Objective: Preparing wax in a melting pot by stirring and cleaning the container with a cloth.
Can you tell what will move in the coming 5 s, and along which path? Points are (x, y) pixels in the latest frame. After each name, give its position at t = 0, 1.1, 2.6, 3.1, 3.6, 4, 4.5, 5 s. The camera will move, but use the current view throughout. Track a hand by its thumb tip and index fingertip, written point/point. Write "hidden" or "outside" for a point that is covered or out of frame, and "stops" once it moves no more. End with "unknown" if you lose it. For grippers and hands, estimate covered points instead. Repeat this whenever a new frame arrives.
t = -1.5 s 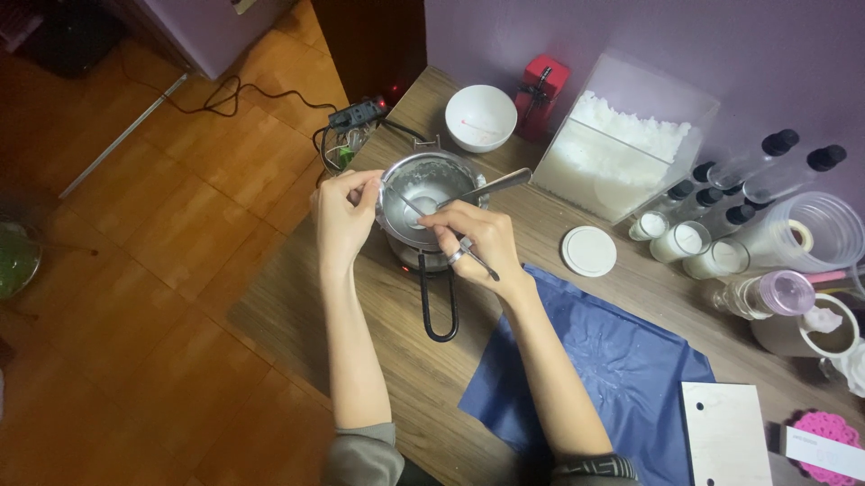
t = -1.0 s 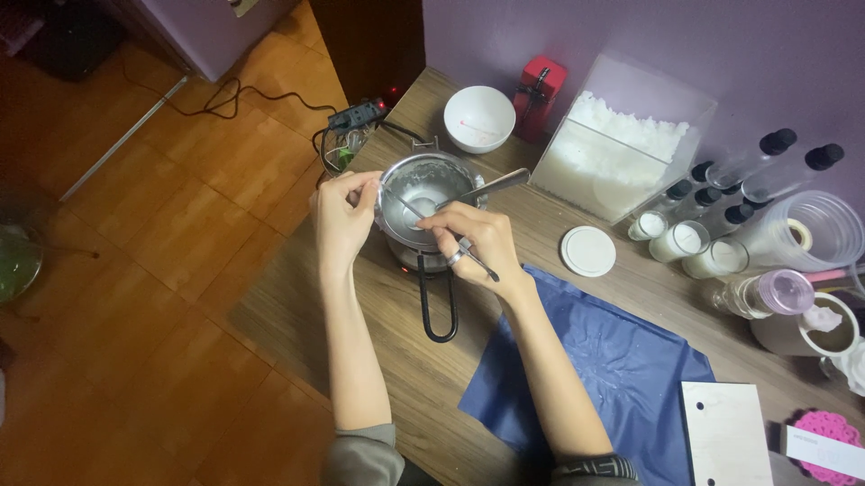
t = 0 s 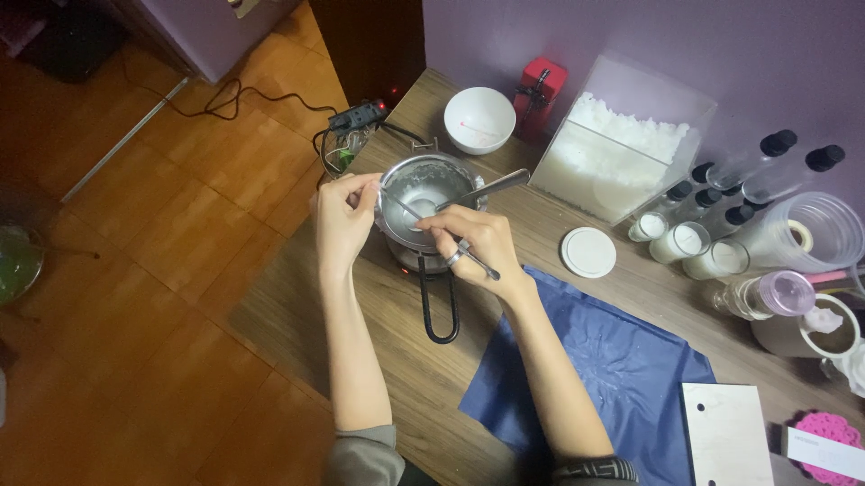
thin metal spatula: (442, 235) (464, 239) (447, 234) (445, 237) (445, 239) (452, 234) (465, 225) (452, 223)
left hand: (375, 188)/(385, 176) (365, 176)/(370, 169) (372, 202)/(376, 213) stops
right hand: (433, 226)/(421, 229) (448, 234)/(444, 227) (438, 222)/(426, 225) (430, 227)/(420, 232) (431, 228)/(419, 234) (437, 226)/(427, 226) (430, 217)/(429, 208) (433, 212)/(425, 221)

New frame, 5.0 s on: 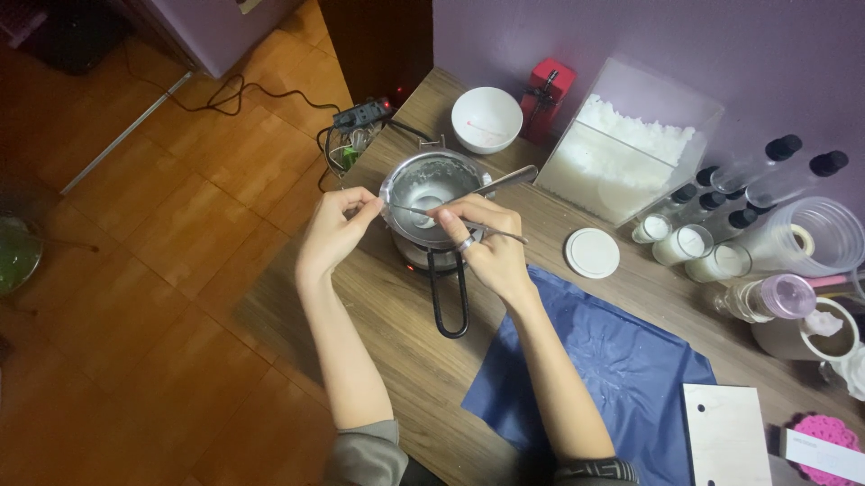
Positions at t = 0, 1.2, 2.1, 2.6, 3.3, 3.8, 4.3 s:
thin metal spatula: (457, 221) (456, 223) (452, 235) (451, 231) (491, 225) (502, 224) (583, 193)
left hand: (379, 202)/(385, 216) (372, 201)/(380, 220) (376, 199)/(378, 221) (372, 190)/(375, 221) (396, 178)/(404, 190) (412, 181)/(416, 197) (407, 172)/(397, 192)
right hand: (438, 210)/(430, 219) (439, 207)/(432, 224) (432, 221)/(429, 238) (433, 218)/(425, 231) (475, 215)/(462, 220) (484, 211)/(478, 205) (608, 185)/(562, 165)

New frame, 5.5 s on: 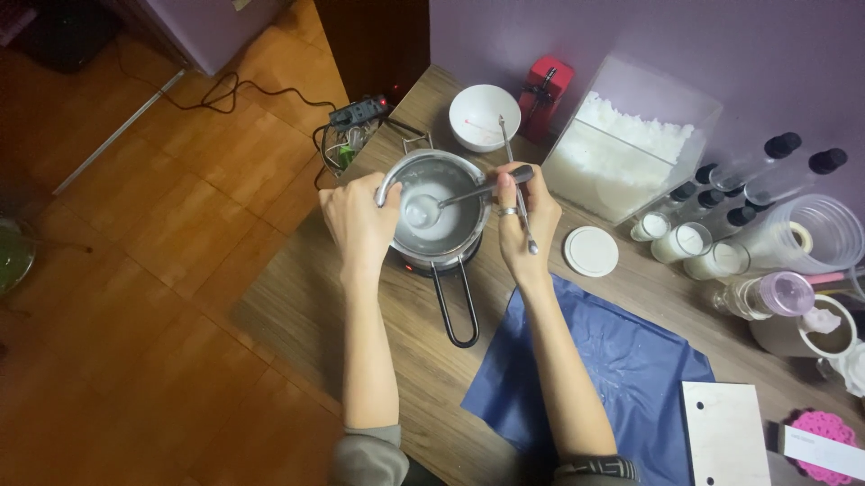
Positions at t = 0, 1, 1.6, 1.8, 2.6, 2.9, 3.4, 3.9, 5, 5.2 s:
thin metal spatula: (518, 185) (510, 189) (563, 190) (560, 190) (456, 226) (455, 226) (457, 222) (470, 217) (481, 223) (481, 222)
left hand: (397, 190)/(390, 199) (395, 186)/(395, 181) (396, 184)/(393, 184) (398, 184)/(393, 185) (390, 180)/(395, 173) (389, 181)/(395, 174) (388, 180)/(394, 173) (395, 174)/(393, 176) (403, 174)/(406, 185) (404, 175)/(405, 184)
right hand: (506, 173)/(499, 170) (486, 179)/(490, 169) (564, 174)/(551, 158) (561, 179)/(566, 173) (447, 225)/(437, 221) (447, 227)/(438, 225) (450, 219)/(441, 220) (466, 212)/(453, 209) (471, 221)/(462, 220) (470, 222)/(462, 220)

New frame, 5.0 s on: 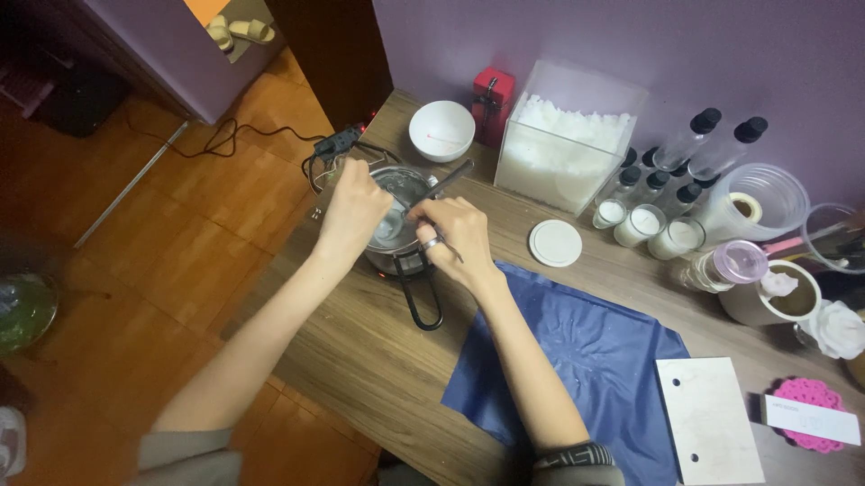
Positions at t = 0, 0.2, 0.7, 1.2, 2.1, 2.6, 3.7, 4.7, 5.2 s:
thin metal spatula: (428, 224) (429, 224) (433, 225) (419, 224) (406, 225) (407, 230) (359, 271) stops
left hand: (361, 190)/(365, 199) (362, 190)/(364, 198) (359, 190)/(356, 193) (343, 210)/(337, 212) (339, 196)/(337, 205) (335, 206)/(333, 215) (340, 205)/(343, 220) stops
right hand: (417, 223)/(412, 224) (416, 224)/(412, 224) (418, 221)/(411, 221) (411, 221)/(406, 220) (404, 228)/(397, 225) (405, 228)/(399, 233) (354, 281)/(347, 258) stops

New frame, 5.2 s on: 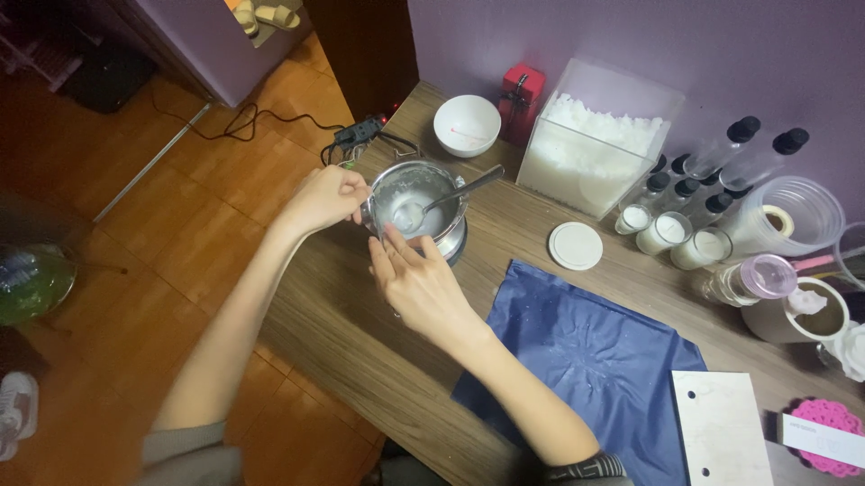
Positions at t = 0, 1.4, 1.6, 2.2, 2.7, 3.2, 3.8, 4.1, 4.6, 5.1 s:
thin metal spatula: (384, 257) (371, 267) (374, 264) (373, 265) (375, 263) (391, 271) (476, 240) (473, 235) (451, 242) (446, 229)
metal spoon: (451, 196) (451, 196) (451, 196) (451, 196) (451, 196) (451, 196) (451, 196) (447, 188) (440, 183) (436, 181)
left hand: (367, 193)/(370, 208) (366, 199)/(370, 211) (367, 199)/(371, 212) (368, 200)/(372, 212) (368, 198)/(374, 213) (390, 192)/(379, 197) (374, 190)/(377, 188) (354, 199)/(368, 201) (351, 205)/(373, 207) (363, 210)/(363, 216)
right hand: (372, 265)/(372, 242) (359, 275)/(361, 252) (361, 274)/(363, 252) (360, 275)/(362, 251) (364, 271)/(364, 247) (386, 277)/(378, 248) (470, 251)/(460, 216) (466, 245)/(452, 217) (443, 238)/(432, 231) (438, 232)/(433, 234)

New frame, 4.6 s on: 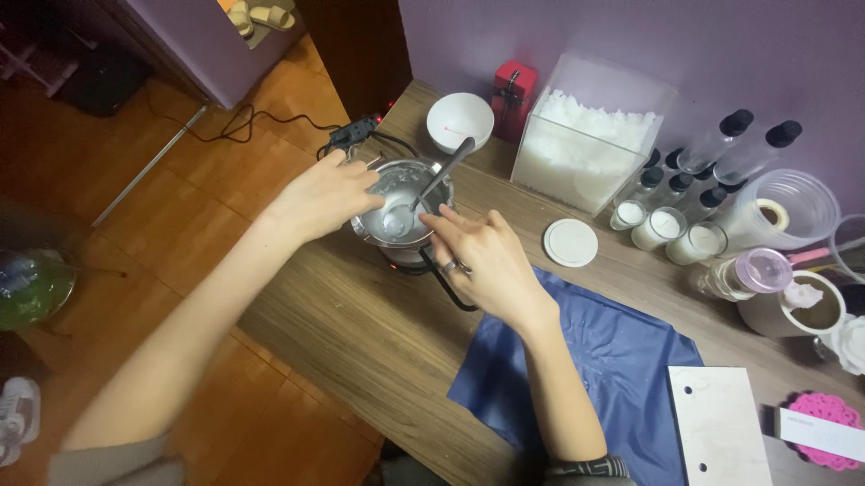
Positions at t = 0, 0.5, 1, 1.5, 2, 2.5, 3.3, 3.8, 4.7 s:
thin metal spatula: (443, 239) (439, 226) (437, 226) (434, 233) (421, 237) (420, 237) (418, 239) (431, 232) (434, 231)
left hand: (345, 204)/(367, 206) (357, 209)/(357, 215) (344, 218)/(353, 217) (352, 205)/(355, 210) (347, 205)/(359, 208) (357, 217)/(352, 209) (370, 209)/(363, 207) (362, 199)/(337, 193) (380, 173)/(362, 188)
right hand: (434, 236)/(424, 229) (430, 230)/(425, 232) (428, 230)/(426, 238) (423, 248)/(428, 241) (415, 261)/(419, 254) (417, 262)/(413, 245) (419, 267)/(412, 241) (420, 231)/(416, 221) (428, 233)/(427, 235)

